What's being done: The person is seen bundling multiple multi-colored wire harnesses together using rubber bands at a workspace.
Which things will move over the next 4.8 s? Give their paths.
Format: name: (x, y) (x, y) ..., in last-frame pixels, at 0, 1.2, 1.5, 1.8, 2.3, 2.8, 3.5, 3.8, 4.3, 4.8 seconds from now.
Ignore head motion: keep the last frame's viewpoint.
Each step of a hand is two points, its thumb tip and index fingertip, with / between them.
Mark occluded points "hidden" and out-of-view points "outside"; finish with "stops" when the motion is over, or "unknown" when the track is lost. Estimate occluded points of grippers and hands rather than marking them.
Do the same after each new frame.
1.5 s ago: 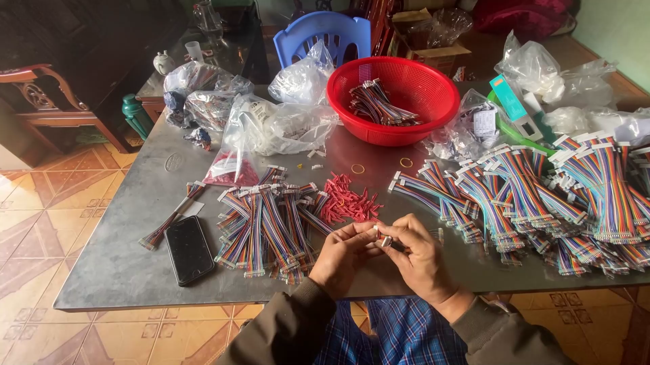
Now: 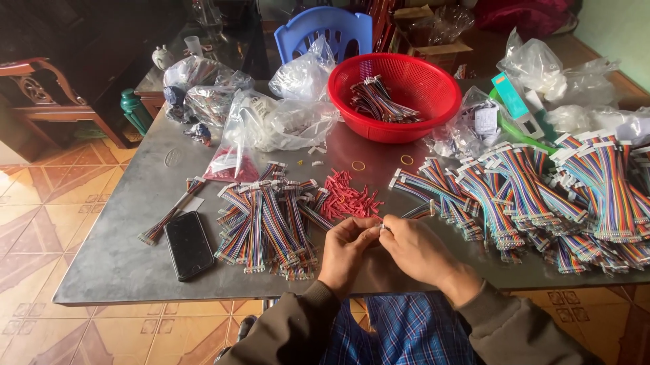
small black lighter with metal top: (385, 230) (450, 186) (453, 185) (460, 190) (417, 179) (382, 190) (414, 226) (401, 232) stops
rainbow wire harness: (410, 216) (331, 230) (337, 230) (321, 237) (321, 242) hidden hidden hidden hidden hidden
rainbow wire harness: hidden (448, 185) (436, 183) (428, 187) (353, 179) (359, 166) (412, 200) (422, 207) (426, 216) (419, 225)
left hand: (382, 228)/(382, 222) (266, 191)/(255, 170) (376, 252)/(370, 239) (345, 229)/(334, 231) (321, 196)/(325, 190) (325, 202)/(325, 188) (368, 223)/(367, 211) (373, 223)/(373, 211) (381, 230)/(380, 221) (376, 228)/(378, 221)
right hand: (384, 232)/(397, 244) (447, 194)/(450, 188) (452, 193)/(454, 188) (455, 193)/(451, 186) (405, 181)/(404, 177) (383, 196)/(382, 191) (394, 225)/(389, 219) (397, 232)/(386, 215) (387, 238)/(381, 223) (380, 236)/(377, 223)

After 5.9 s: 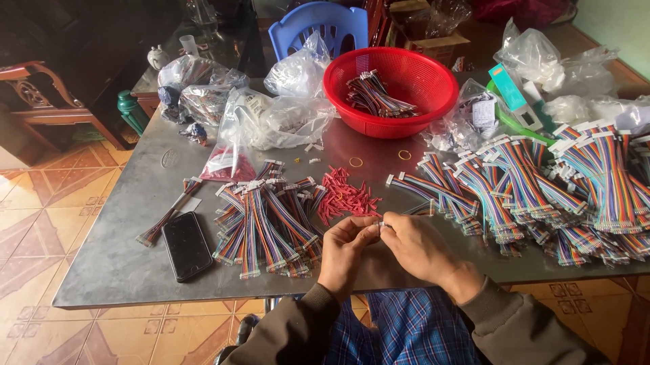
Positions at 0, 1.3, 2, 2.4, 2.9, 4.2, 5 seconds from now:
small black lighter with metal top: (384, 227) (383, 221) (375, 217) (377, 220) (419, 214) (403, 199) (391, 200)
rainbow wire harness: (408, 215) (405, 210) (397, 199) (396, 203) (395, 219) (256, 222) hidden
rainbow wire harness: hidden hidden hidden hidden hidden (367, 198) (354, 196)
left hand: (378, 226)/(377, 219) (365, 216)/(365, 209) (366, 215)/(366, 208) (373, 220)/(372, 213) (361, 215)/(365, 208) (348, 203)/(351, 187) (328, 195)/(327, 190)
right hand: (382, 228)/(396, 239) (382, 223)/(399, 236) (378, 217)/(392, 232) (379, 221)/(391, 233) (411, 227)/(421, 225) (397, 201)/(393, 200) (390, 207)/(389, 201)

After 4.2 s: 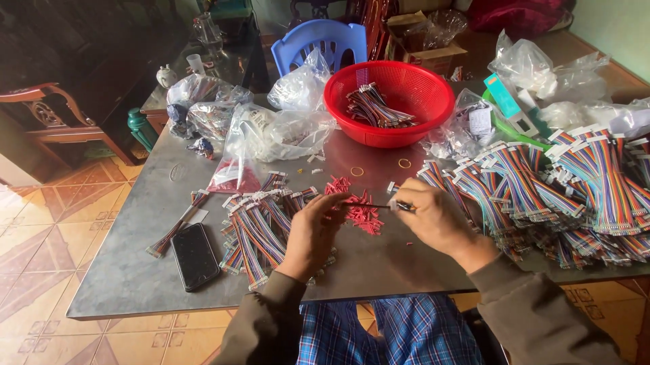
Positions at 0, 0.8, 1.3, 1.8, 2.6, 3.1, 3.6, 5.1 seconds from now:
small black lighter with metal top: (401, 206) (390, 207) (401, 212) (416, 225) (407, 236) (395, 243) (389, 233) (381, 231)
rainbow wire harness: (366, 206) (354, 204) (353, 199) (408, 196) (416, 227) (405, 235) (409, 217) (403, 211)
left hand: (347, 210)/(350, 195) (328, 204)/(327, 199) (337, 207)/(338, 202) (363, 221)/(362, 211) (386, 234)/(385, 227) (375, 230)/(376, 225) stops
right hand: (395, 208)/(392, 207) (390, 214)/(388, 208) (396, 219)/(391, 212) (393, 222)/(387, 214) (385, 244)/(383, 230) (377, 243)/(372, 227) (387, 235)/(401, 248) (377, 232)/(394, 243)

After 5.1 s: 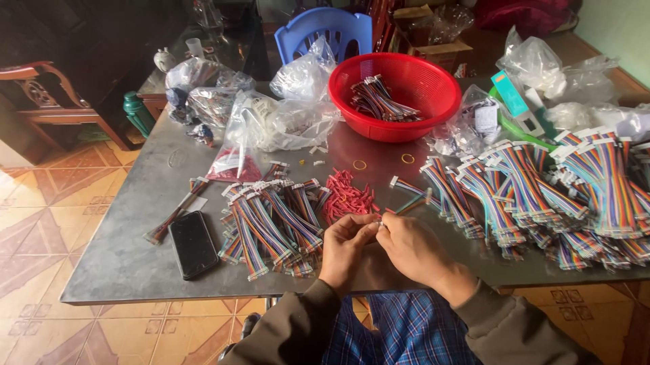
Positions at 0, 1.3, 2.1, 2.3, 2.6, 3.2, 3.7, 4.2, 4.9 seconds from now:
small black lighter with metal top: (383, 227) (447, 193) (410, 206) (421, 194) (396, 210) (420, 221) (398, 228) (399, 228) (393, 240)
rainbow wire harness: (406, 208) (284, 218) hidden hidden hidden hidden hidden hidden hidden
rainbow wire harness: hidden (445, 193) (372, 207) (360, 171) (377, 172) (404, 188) (423, 199) (418, 215) (409, 227)
left hand: (379, 226)/(377, 217) (264, 186)/(263, 169) (357, 207)/(356, 205) (330, 190)/(330, 187) (331, 193)/(333, 183) (365, 218)/(364, 211) (373, 221)/(373, 213) (380, 223)/(379, 218) (377, 223)/(379, 220)
right hand: (379, 228)/(396, 240) (440, 202)/(452, 193) (400, 212)/(400, 204) (407, 193)/(410, 184) (393, 217)/(395, 213) (404, 221)/(394, 216) (395, 223)/(386, 208) (382, 234)/(378, 222) (375, 238)/(372, 220)

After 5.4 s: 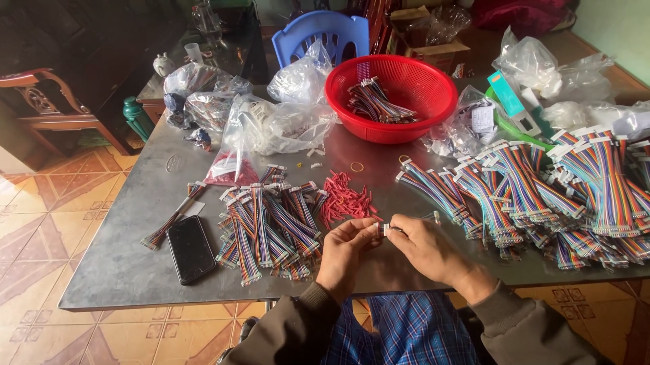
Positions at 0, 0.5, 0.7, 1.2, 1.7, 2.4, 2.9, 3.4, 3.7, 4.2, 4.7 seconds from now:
small black lighter with metal top: (390, 230) (385, 235) (391, 233) (387, 235) (383, 232) (385, 227) (418, 212) (408, 235) (448, 197) (438, 201) (395, 212)
rainbow wire harness: (411, 222) (413, 218) (415, 218) (413, 218) (409, 218) (409, 217) (400, 222) (373, 224) (296, 221) hidden hidden
rainbow wire harness: hidden hidden hidden hidden hidden hidden hidden hidden (444, 194) (404, 197) (345, 157)
left hand: (378, 227)/(377, 222) (383, 233)/(384, 226) (383, 232)/(383, 226) (384, 234)/(384, 227) (376, 227)/(376, 221) (377, 227)/(378, 221) (365, 220)/(367, 213) (356, 210)/(352, 198) (275, 189)/(276, 172) (334, 200)/(328, 181) (317, 189)/(313, 173)
right hand: (388, 230)/(398, 244) (384, 234)/(395, 246) (392, 234)/(400, 249) (385, 236)/(394, 246) (383, 234)/(393, 246) (386, 227)/(397, 242) (406, 225)/(408, 210) (386, 240)/(396, 247) (441, 207)/(448, 197) (425, 208)/(430, 204) (382, 219)/(383, 215)

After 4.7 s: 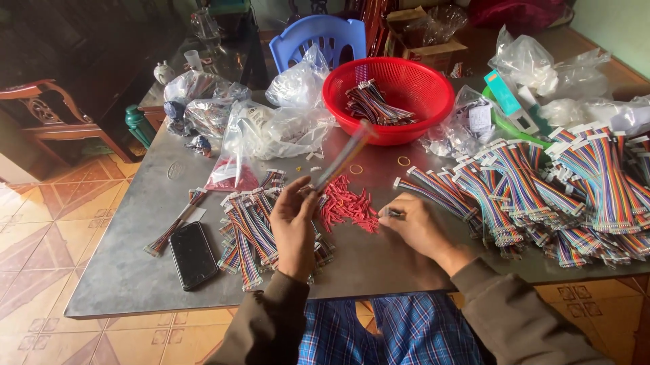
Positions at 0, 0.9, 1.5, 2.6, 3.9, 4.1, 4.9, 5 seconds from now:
small black lighter with metal top: (393, 213) (421, 216) (399, 232) (390, 236) (384, 230) (381, 231) (416, 210) (421, 221)
rainbow wire harness: (341, 160) (392, 186) (410, 198) (411, 218) (404, 217) (405, 215) (396, 220) (394, 222)
left hand: (314, 193)/(310, 177) (361, 221)/(360, 211) (367, 224)/(366, 213) (374, 228)/(372, 223) (375, 227)/(374, 221) (375, 226)/(375, 220) (365, 221)/(364, 212) (365, 220)/(365, 212)
right hand: (380, 221)/(381, 216) (414, 220)/(405, 214) (392, 228)/(382, 209) (381, 241)/(371, 223) (385, 232)/(397, 247) (381, 235)/(391, 249) (405, 225)/(409, 208) (412, 227)/(419, 226)

